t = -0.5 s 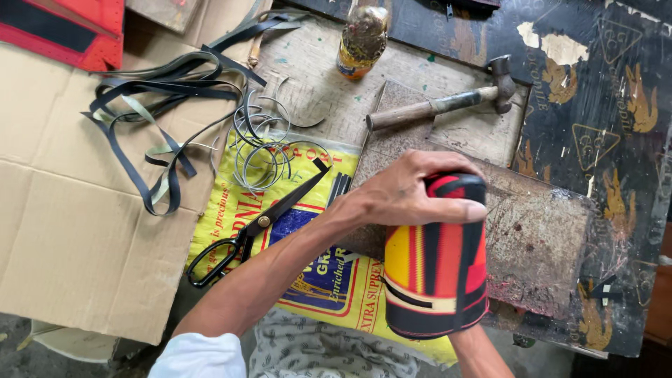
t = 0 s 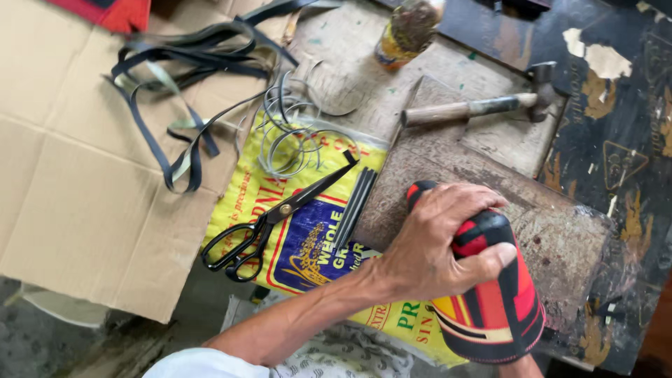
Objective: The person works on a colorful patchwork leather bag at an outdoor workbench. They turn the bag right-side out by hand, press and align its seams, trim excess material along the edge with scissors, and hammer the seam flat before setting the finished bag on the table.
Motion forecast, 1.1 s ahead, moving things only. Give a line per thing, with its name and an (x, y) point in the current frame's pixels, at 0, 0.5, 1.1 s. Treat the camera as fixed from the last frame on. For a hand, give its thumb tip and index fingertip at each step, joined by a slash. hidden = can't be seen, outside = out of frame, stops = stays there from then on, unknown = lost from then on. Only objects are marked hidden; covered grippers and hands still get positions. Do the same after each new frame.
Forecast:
red, yellow and black patchwork leather bag: (487, 281) (443, 279) (504, 262)
left hand: (503, 256)/(490, 213) (405, 287)/(391, 235) (482, 295)/(438, 218)
right hand: (453, 264)/(467, 229) (429, 265)/(441, 226) (509, 241)/(512, 214)

